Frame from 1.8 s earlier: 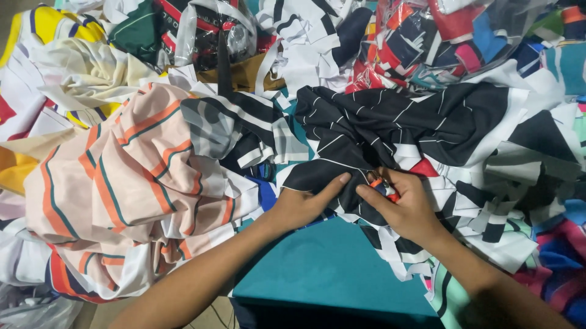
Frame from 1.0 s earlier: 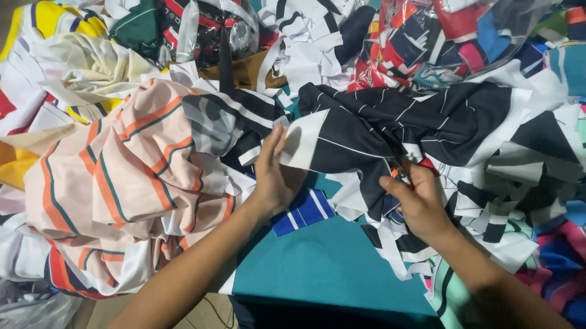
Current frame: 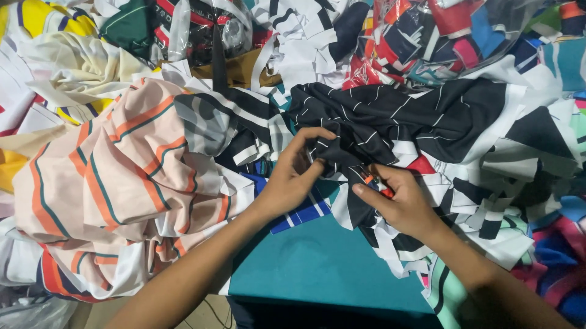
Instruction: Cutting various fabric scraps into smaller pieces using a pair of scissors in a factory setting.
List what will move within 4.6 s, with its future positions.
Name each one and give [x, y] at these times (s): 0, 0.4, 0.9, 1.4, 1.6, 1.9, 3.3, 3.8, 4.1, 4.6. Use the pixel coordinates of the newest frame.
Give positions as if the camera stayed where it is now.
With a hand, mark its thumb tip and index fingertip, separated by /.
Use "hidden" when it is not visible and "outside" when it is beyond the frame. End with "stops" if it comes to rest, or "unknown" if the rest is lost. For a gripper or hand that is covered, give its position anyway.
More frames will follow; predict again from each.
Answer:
left hand: [317, 162]/[332, 135] [312, 159]/[328, 143] [323, 159]/[326, 161] [331, 175]/[346, 157] [328, 172]/[346, 150] [328, 177]/[346, 151] [336, 189]/[360, 166] stops
right hand: [359, 189]/[365, 198] [361, 190]/[366, 199] [368, 184]/[364, 187] [367, 185]/[365, 179] [372, 187]/[367, 175] [372, 186]/[368, 179] [356, 193]/[361, 186] stops

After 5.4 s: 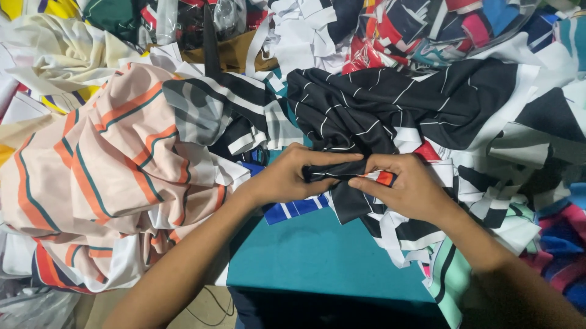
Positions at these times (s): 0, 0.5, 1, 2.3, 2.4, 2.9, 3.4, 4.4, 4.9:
orange-handled thread snips: [375, 176] [386, 167] [384, 168] [378, 178] stops
left hand: [337, 180]/[363, 156] [335, 175]/[352, 146] [334, 169]/[347, 157] [327, 190]/[351, 170] [327, 189]/[351, 170] [328, 189]/[354, 169] stops
right hand: [354, 179]/[364, 183] [366, 172]/[367, 168] [367, 173]/[366, 167] [357, 181]/[359, 176] [359, 181]/[360, 180] [359, 181]/[359, 178] [358, 182]/[360, 179] [357, 184]/[359, 183] [355, 183]/[361, 184]

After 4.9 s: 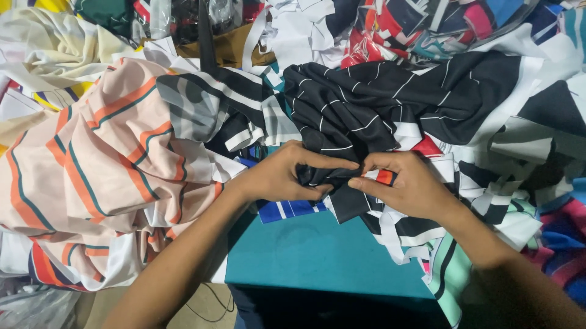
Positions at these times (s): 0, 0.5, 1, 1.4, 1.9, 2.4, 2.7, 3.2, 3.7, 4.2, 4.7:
orange-handled thread snips: [374, 175] [372, 176] [373, 176] [372, 177] [372, 178] [375, 173] [379, 163] [381, 166] [395, 158] [394, 157] [407, 153]
left hand: [326, 189]/[353, 166] [328, 191]/[357, 168] [328, 193]/[356, 168] [328, 194]/[356, 169] [329, 196]/[357, 170] [332, 191]/[358, 159] [321, 161]/[342, 116] [337, 169]/[340, 117] [338, 150]/[341, 133] [335, 145]/[348, 134] [335, 150]/[333, 106]
right hand: [353, 180]/[359, 181] [352, 182]/[359, 185] [353, 182]/[361, 186] [355, 186]/[359, 189] [355, 186]/[354, 186] [357, 182]/[353, 179] [368, 168]/[362, 160] [355, 173]/[356, 167] [366, 163]/[374, 163] [368, 167]/[380, 167] [385, 165]/[394, 164]

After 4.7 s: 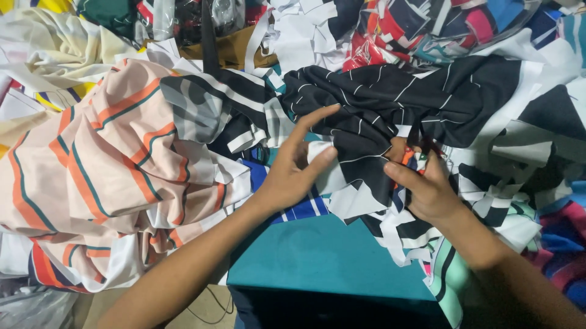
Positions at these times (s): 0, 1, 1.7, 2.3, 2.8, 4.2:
orange-handled thread snips: [408, 155] [383, 167] [378, 162] [370, 163] stops
left hand: [338, 152]/[336, 108] [351, 169]/[345, 146] [341, 158]/[338, 127] [345, 167]/[346, 125] [348, 171]/[349, 126] [349, 176]/[353, 133]
right hand: [387, 167]/[396, 166] [360, 185]/[363, 180] [379, 166]/[361, 167] [372, 163]/[357, 158] [369, 166]/[355, 173] [363, 163]/[349, 181]

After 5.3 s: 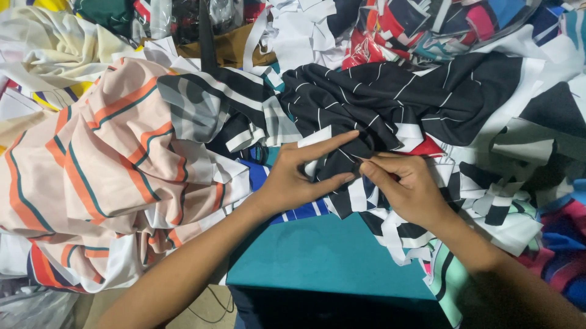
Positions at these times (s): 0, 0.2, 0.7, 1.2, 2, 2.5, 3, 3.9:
orange-handled thread snips: [367, 163] [366, 156] [364, 164] [361, 167] stops
left hand: [347, 175]/[354, 134] [340, 157]/[346, 118] [344, 166]/[344, 117] [345, 173]/[352, 125] [344, 181]/[355, 136] [344, 184]/[357, 140] [345, 183]/[356, 136] [350, 180]/[360, 127]
right hand: [367, 166]/[349, 166] [371, 161]/[353, 156] [368, 166]/[354, 167] [371, 172]/[356, 173] [369, 174]/[354, 176] [367, 172]/[356, 180] [364, 174]/[361, 191] [366, 171]/[366, 193]

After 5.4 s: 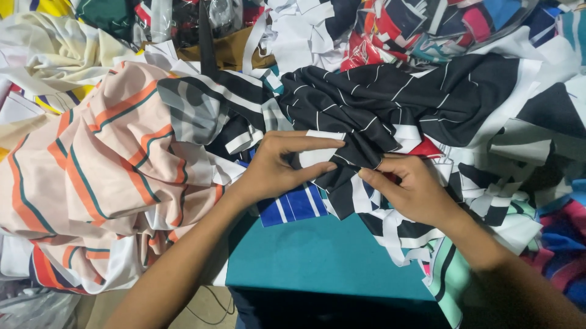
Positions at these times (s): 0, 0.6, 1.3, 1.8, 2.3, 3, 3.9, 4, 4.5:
left hand: [331, 166]/[341, 145] [342, 177]/[349, 133] [345, 181]/[354, 125] [345, 186]/[353, 141] [344, 187]/[354, 142] [343, 186]/[354, 141] [344, 190]/[354, 145] stops
right hand: [368, 171]/[363, 184] [366, 175]/[362, 187] [363, 180]/[356, 185] [360, 181]/[354, 190] [359, 181]/[358, 199] [362, 179]/[359, 197] [362, 180]/[363, 204] stops

